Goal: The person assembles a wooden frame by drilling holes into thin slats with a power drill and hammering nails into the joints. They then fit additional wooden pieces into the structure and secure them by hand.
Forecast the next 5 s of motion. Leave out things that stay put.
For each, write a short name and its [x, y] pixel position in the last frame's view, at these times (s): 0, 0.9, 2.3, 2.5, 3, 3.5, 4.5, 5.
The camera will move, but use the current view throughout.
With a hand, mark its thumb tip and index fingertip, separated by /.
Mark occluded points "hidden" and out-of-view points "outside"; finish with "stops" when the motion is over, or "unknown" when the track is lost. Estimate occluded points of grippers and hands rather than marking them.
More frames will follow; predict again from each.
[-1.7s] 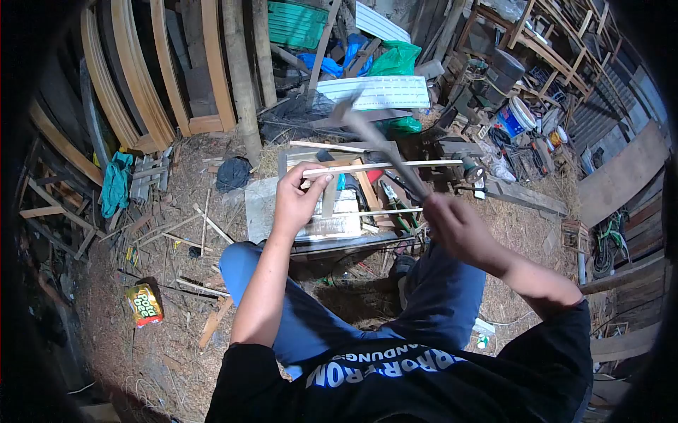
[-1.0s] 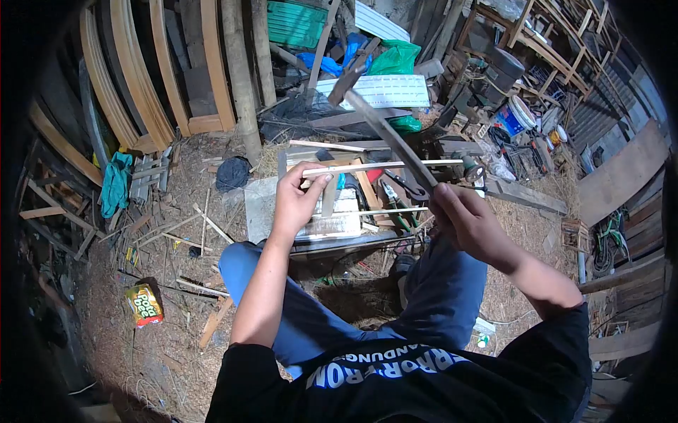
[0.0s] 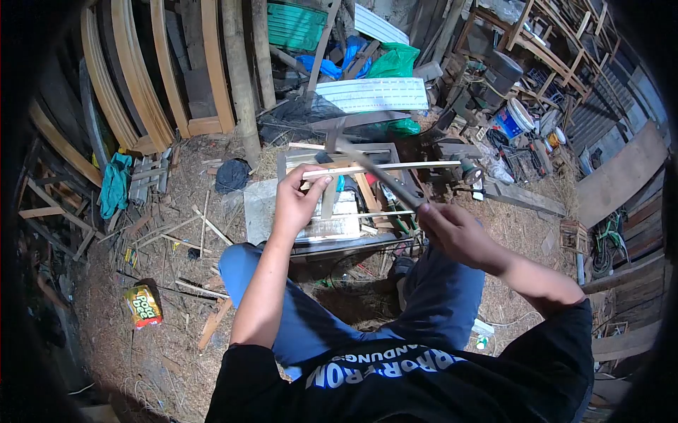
hammer with wooden handle: [377, 174] [371, 183] [379, 155] [376, 167] [380, 153] [377, 161] [377, 157] [386, 139]

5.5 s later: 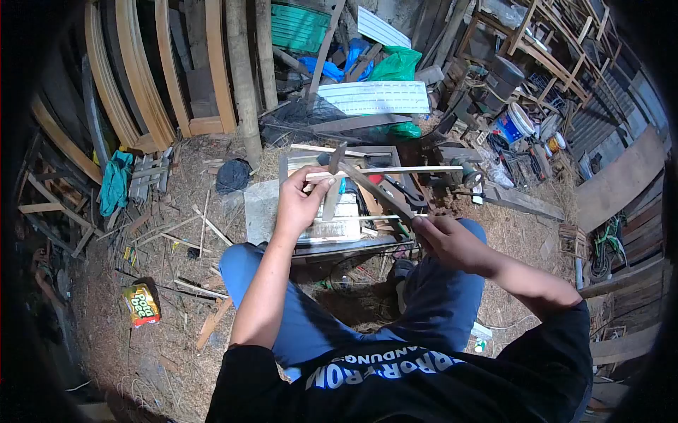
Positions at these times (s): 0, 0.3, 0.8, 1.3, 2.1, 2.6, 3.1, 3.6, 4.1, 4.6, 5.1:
hammer with wooden handle: [374, 190] [384, 154] [375, 191] [379, 168] [386, 148] [374, 191] [382, 166] [375, 191] [384, 169] [376, 183] [414, 161]
U-shaped frame of thin wooden slats: [332, 198] [332, 198] [331, 198] [332, 198] [332, 198] [332, 199] [332, 198] [332, 199] [332, 198] [331, 199] [316, 196]
left hand: [331, 181]/[328, 175] [331, 181]/[327, 174] [330, 180]/[327, 173] [331, 181]/[327, 175] [331, 181]/[327, 175] [330, 180]/[327, 175] [330, 180]/[328, 174] [331, 181]/[327, 175] [329, 181]/[326, 173] [331, 182]/[327, 176] [304, 168]/[305, 168]
right hand: [419, 214]/[423, 240] [423, 208]/[425, 236] [418, 214]/[422, 239] [423, 202]/[428, 232] [427, 199]/[428, 228] [419, 211]/[428, 239] [424, 201]/[428, 233] [418, 215]/[422, 241] [422, 213]/[426, 241] [417, 214]/[419, 242] [445, 199]/[440, 226]

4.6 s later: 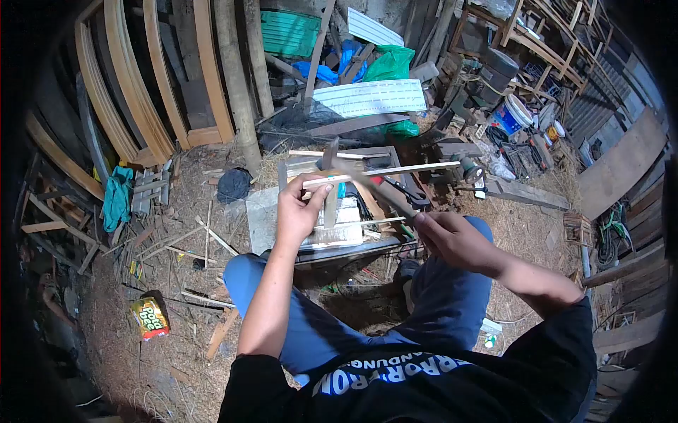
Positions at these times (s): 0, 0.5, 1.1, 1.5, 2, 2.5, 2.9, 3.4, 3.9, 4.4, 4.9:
hammer with wooden handle: [374, 187] [411, 162] [396, 160] [364, 178] [391, 169] stops
U-shaped frame of thin wooden slats: [331, 205] [316, 203] [262, 203] [267, 199] [304, 193] [349, 156] [350, 167] [349, 166] [354, 167] stops
left hand: [329, 187]/[325, 182] [301, 175]/[302, 175] [214, 190]/[224, 183] [217, 192]/[228, 184] [254, 179]/[265, 173] [285, 166]/[299, 158] [299, 177]/[302, 174] [295, 176]/[297, 174] [302, 178]/[304, 175] [306, 178]/[307, 174] [313, 182]/[316, 175]
right hand: [417, 216]/[421, 243] [445, 199]/[441, 227] [416, 189]/[414, 201] [380, 196]/[386, 198] [362, 203]/[361, 195] [393, 164]/[387, 166] [401, 167]/[395, 166] [397, 171]/[393, 170] [401, 171]/[398, 168] [401, 173]/[396, 170] [405, 164]/[402, 171]

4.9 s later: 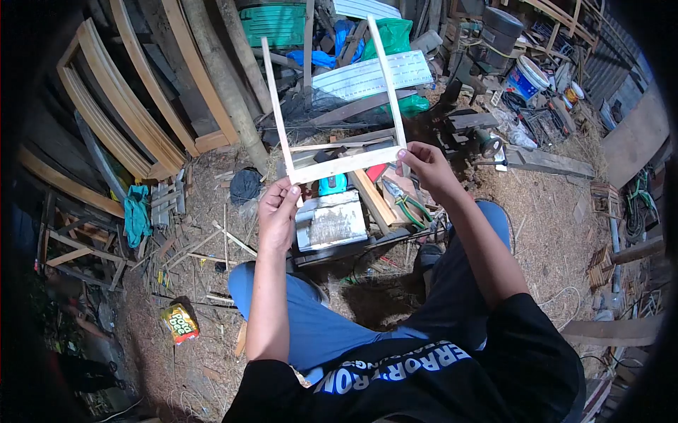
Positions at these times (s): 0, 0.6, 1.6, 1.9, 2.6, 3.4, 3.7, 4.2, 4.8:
U-shaped frame of thin wooden slats: [345, 165] [338, 173] [335, 184] [334, 188] [351, 189] [354, 197] [342, 202] [304, 215] [324, 238]
short orange-brown wooden piece: [374, 196] [374, 196] [374, 196] [374, 196] [374, 196] [374, 196] [374, 196] [370, 190] [390, 133]
left hand: [296, 188]/[299, 179] [285, 194]/[289, 191] [281, 202]/[286, 200] [292, 202]/[293, 196] [309, 212]/[298, 193] [307, 207]/[309, 200] [289, 204]/[293, 194] [253, 218]/[253, 207] [281, 230]/[281, 217]
right hand: [398, 154]/[396, 161] [398, 161]/[391, 164] [388, 177]/[386, 169] [378, 188]/[376, 178] [393, 189]/[390, 175] [406, 179]/[401, 180] [392, 183]/[387, 185] [376, 192]/[379, 189] [399, 156]/[404, 145]

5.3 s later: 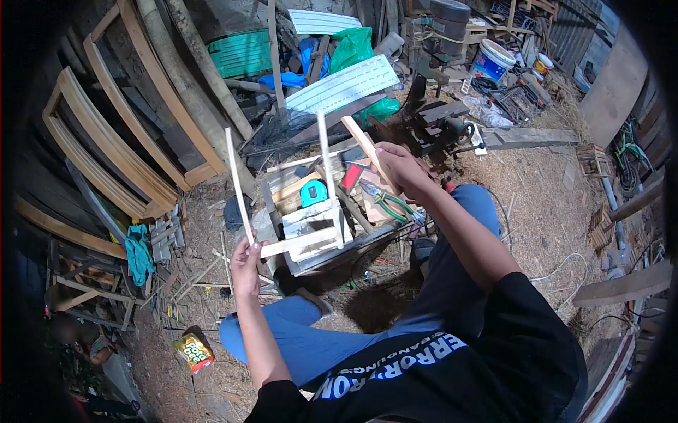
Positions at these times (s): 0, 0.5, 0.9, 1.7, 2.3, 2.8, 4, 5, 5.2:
U-shaped frame of thin wooden slats: [299, 241] [289, 239] [288, 239] [269, 238] [257, 230] [264, 239] [272, 243] [308, 215] [316, 214]
short orange-brown wooden piece: [366, 146] [340, 142] [338, 170] [342, 185] [331, 194] stops
short tan wooden piece: [296, 186] [296, 186] [296, 186] [296, 186] [296, 186] [292, 187] [303, 123] [352, 163] [359, 162]
left hand: [257, 244]/[255, 232] [245, 245]/[243, 233] [245, 246]/[243, 235] [224, 248]/[226, 241] [212, 245]/[214, 239] [218, 248]/[220, 242] [226, 245]/[227, 236] [263, 220]/[265, 211] [280, 226]/[277, 213]
right hand: [376, 149]/[367, 155] [349, 162]/[341, 156] [346, 178]/[344, 167] [358, 192]/[353, 183] [322, 174]/[322, 173] [305, 185]/[301, 180] [302, 116]/[297, 128] [349, 195]/[348, 184] [355, 198]/[352, 182]

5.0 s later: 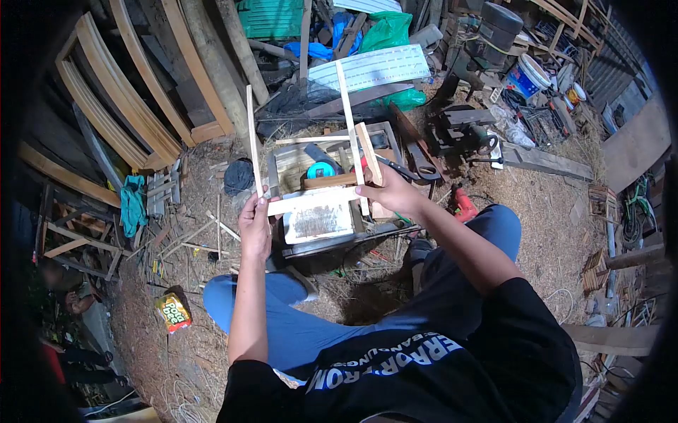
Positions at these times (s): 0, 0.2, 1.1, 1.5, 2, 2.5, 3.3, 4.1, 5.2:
U-shaped frame of thin wooden slats: [311, 201] [320, 201] [335, 208] [329, 194] [334, 198] [342, 198] [295, 195] [309, 215] [341, 239]
short tan wooden piece: [369, 154] [377, 155] [403, 176] [403, 155] [407, 162] [409, 160] [407, 160] [417, 150] [394, 177]
left hand: [263, 198]/[266, 188] [280, 208]/[279, 193] [294, 218]/[290, 202] [285, 210]/[280, 196] [290, 212]/[283, 198] [301, 214]/[295, 203] [252, 213]/[251, 205] [260, 216]/[261, 207] [293, 243]/[292, 235]
right hand: [359, 188]/[359, 176] [364, 193]/[364, 174] [380, 201]/[384, 176] [378, 190]/[384, 154] [380, 192]/[392, 176] [384, 189]/[392, 172] [403, 172]/[403, 175] [412, 163]/[414, 166] [386, 179]/[380, 178]

